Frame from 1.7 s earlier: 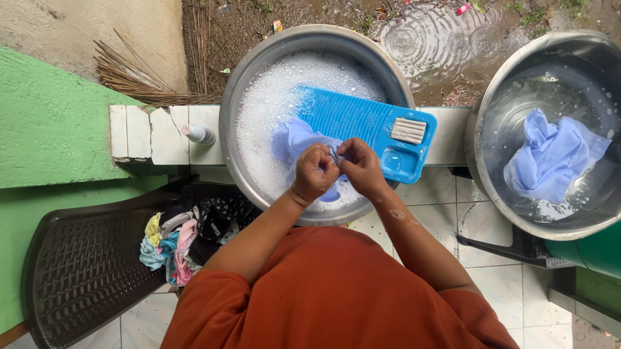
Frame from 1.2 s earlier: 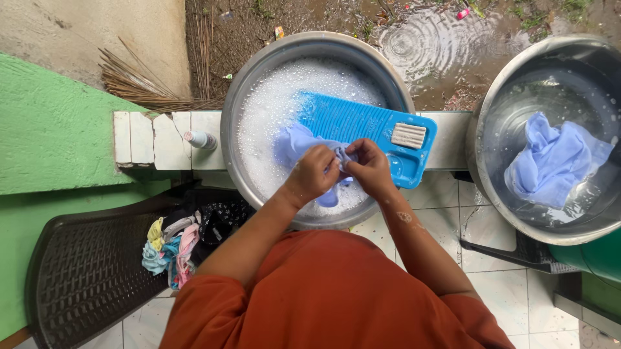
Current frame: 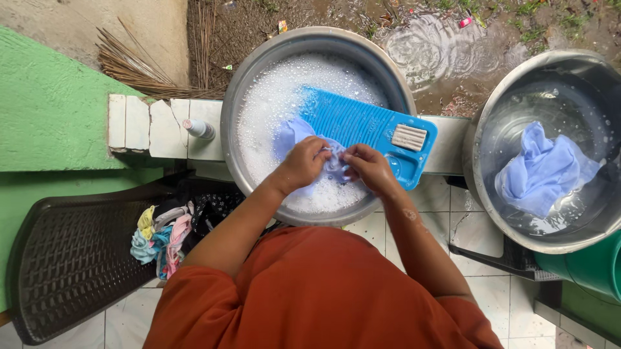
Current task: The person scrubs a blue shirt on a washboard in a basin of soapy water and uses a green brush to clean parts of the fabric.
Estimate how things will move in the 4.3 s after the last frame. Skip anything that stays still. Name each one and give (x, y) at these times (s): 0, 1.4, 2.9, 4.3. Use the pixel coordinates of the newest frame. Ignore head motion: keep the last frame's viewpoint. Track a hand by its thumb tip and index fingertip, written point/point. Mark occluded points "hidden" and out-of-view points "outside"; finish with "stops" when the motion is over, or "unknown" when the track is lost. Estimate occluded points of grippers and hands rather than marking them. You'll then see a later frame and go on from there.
left hand: (328, 155)/(328, 150) (339, 168)/(333, 165) (335, 170)/(333, 169) (330, 71)/(338, 71)
right hand: (346, 157)/(344, 153) (347, 170)/(343, 170) (342, 172)/(344, 169) (337, 122)/(335, 99)

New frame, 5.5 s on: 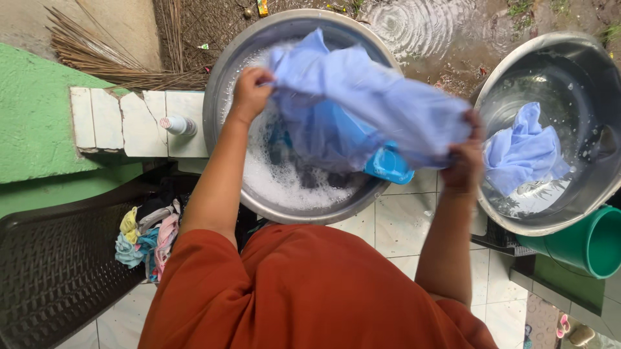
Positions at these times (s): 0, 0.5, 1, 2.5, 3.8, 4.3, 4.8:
light blue shirt: (354, 102) (323, 120) (321, 111) (342, 128) (337, 130) (346, 141) (313, 117)
green scrubbing brush: hidden hidden (390, 119) (300, 85) (266, 100) (284, 96) (340, 115)
left hand: (270, 84)/(270, 78) (269, 146)/(249, 143) (390, 138)/(394, 121) (316, 107)/(311, 98) (285, 114)/(280, 104) (297, 111)/(294, 95) (343, 133)/(343, 118)
right hand: (448, 150)/(464, 113) (393, 164)/(385, 163) (415, 142)/(413, 140) (416, 156)/(415, 156) (426, 160)/(421, 161) (438, 171)/(436, 169) (375, 155)/(372, 157)

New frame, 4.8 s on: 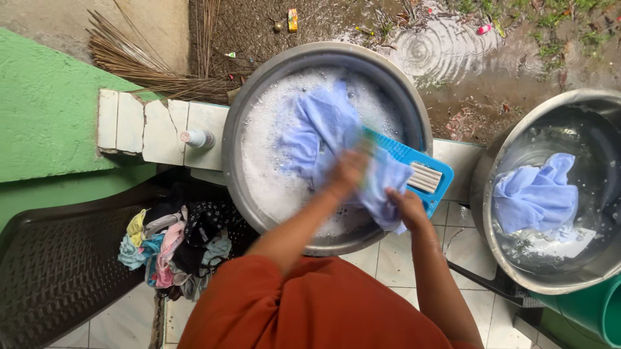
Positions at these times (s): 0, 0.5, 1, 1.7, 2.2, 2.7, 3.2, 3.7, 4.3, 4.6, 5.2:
light blue shirt: (335, 141) (353, 170) (363, 177) (369, 143) (360, 153) (363, 156) (362, 151) (358, 156) (362, 150) (374, 153) (377, 149)
green scrubbing brush: (365, 147) (332, 116) (324, 108) (265, 114) (404, 190) (412, 191) (423, 186) (391, 165) (279, 135) (268, 136) (417, 172)
left hand: (365, 165)/(367, 150) (348, 139)/(345, 130) (329, 125)/(325, 93) (274, 118)/(267, 89) (394, 204)/(403, 191) (389, 202)/(402, 187) (409, 210)/(421, 196) (389, 187)/(385, 181) (276, 124)/(277, 112) (264, 132)/(258, 118) (402, 185)/(417, 178)
right hand: (394, 189)/(389, 189) (420, 209)/(416, 206) (425, 214)/(416, 204) (426, 204)/(420, 195) (420, 202)/(415, 207) (415, 211)/(415, 218) (407, 224)/(424, 225) (402, 227)/(409, 231) (367, 162)/(376, 137) (349, 152)/(346, 150) (435, 207)/(440, 218)

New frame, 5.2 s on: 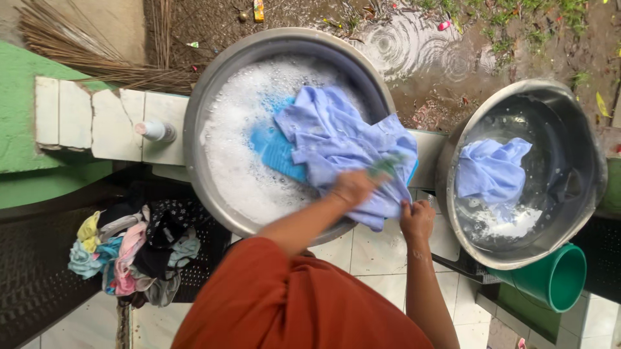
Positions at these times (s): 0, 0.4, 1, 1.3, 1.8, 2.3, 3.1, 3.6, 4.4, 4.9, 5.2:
light blue shirt: (347, 147) (350, 154) (347, 161) (331, 157) (333, 159) (310, 155) (313, 154) (330, 169) (315, 168) (331, 176) (329, 181)
green scrubbing brush: (386, 168) (361, 153) (280, 118) (277, 118) (301, 132) (344, 161) (249, 158) (261, 153) (348, 161) (295, 124) (346, 155)
left hand: (372, 181)/(386, 174) (363, 172)/(362, 166) (287, 114)/(281, 100) (286, 118)/(281, 102) (312, 156)/(312, 146) (340, 174)/(338, 170) (249, 156)/(239, 139) (263, 155)/(254, 137) (347, 183)/(352, 180) (307, 145)/(302, 133) (338, 170)/(352, 158)
right hand: (405, 201)/(409, 211) (404, 203)/(410, 211) (312, 223)/(311, 220) (363, 184)/(380, 177) (391, 190)/(405, 190) (389, 193)/(413, 176) (381, 148)/(380, 153) (404, 197)/(404, 198) (405, 192)/(397, 201) (409, 192)/(403, 199) (409, 193)/(407, 196)

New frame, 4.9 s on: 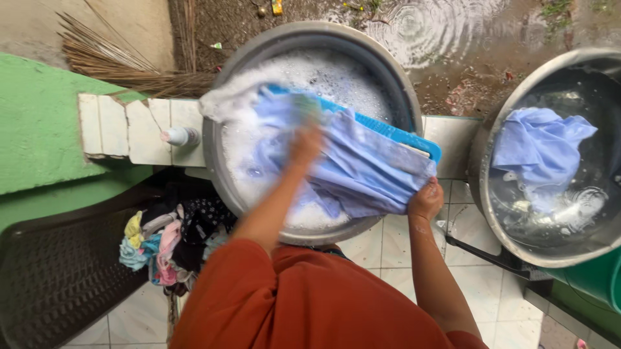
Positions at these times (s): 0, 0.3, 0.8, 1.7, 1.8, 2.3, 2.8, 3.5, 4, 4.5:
light blue shirt: (347, 163) (346, 168) (366, 149) (347, 133) (346, 135) (357, 135) (362, 142) (366, 152) (344, 113) (371, 128)
green scrubbing brush: (308, 111) (363, 140) (271, 99) (409, 170) (412, 167) (378, 169) (273, 145) (292, 141) (394, 119) (326, 100)
left hand: (321, 132)/(316, 120) (354, 156)/(369, 143) (275, 94)/(261, 75) (404, 191)/(409, 169) (400, 191)/(415, 179) (370, 187)/(376, 179) (281, 142)/(267, 120) (298, 140)/(276, 122) (388, 139)/(393, 121) (341, 129)/(337, 121)
right hand: (433, 178)/(427, 185) (433, 179)/(431, 181) (509, 114)/(494, 127) (426, 176)/(424, 180) (433, 177)/(432, 183) (441, 177)/(438, 180) (416, 204)/(415, 196) (464, 153)/(437, 141) (448, 151)/(430, 138) (444, 166)/(432, 158)

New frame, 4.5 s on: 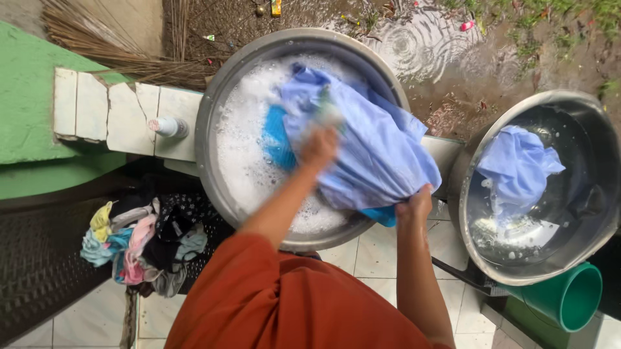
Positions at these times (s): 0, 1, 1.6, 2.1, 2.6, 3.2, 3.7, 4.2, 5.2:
light blue shirt: (364, 143) (365, 157) (363, 159) (361, 145) (367, 147) (377, 161) (358, 156) (346, 150) (356, 159)
green scrubbing brush: (327, 111) (292, 94) (294, 114) (286, 150) (316, 115) (335, 99) (294, 120) (387, 176) (279, 130)
left hand: (338, 142)/(335, 133) (306, 103)/(298, 107) (298, 129)/(298, 116) (295, 162)/(285, 142) (325, 126)/(313, 118) (344, 120)/(343, 106) (304, 125)/(282, 100) (372, 185)/(382, 164) (289, 150)/(284, 127)
right hand: (429, 186)/(417, 178) (437, 200)/(421, 203) (402, 214)/(401, 214) (413, 186)/(409, 173) (413, 193)/(407, 184) (410, 210)/(413, 203) (399, 188)/(392, 178) (400, 191)/(407, 193) (398, 201)/(406, 201)

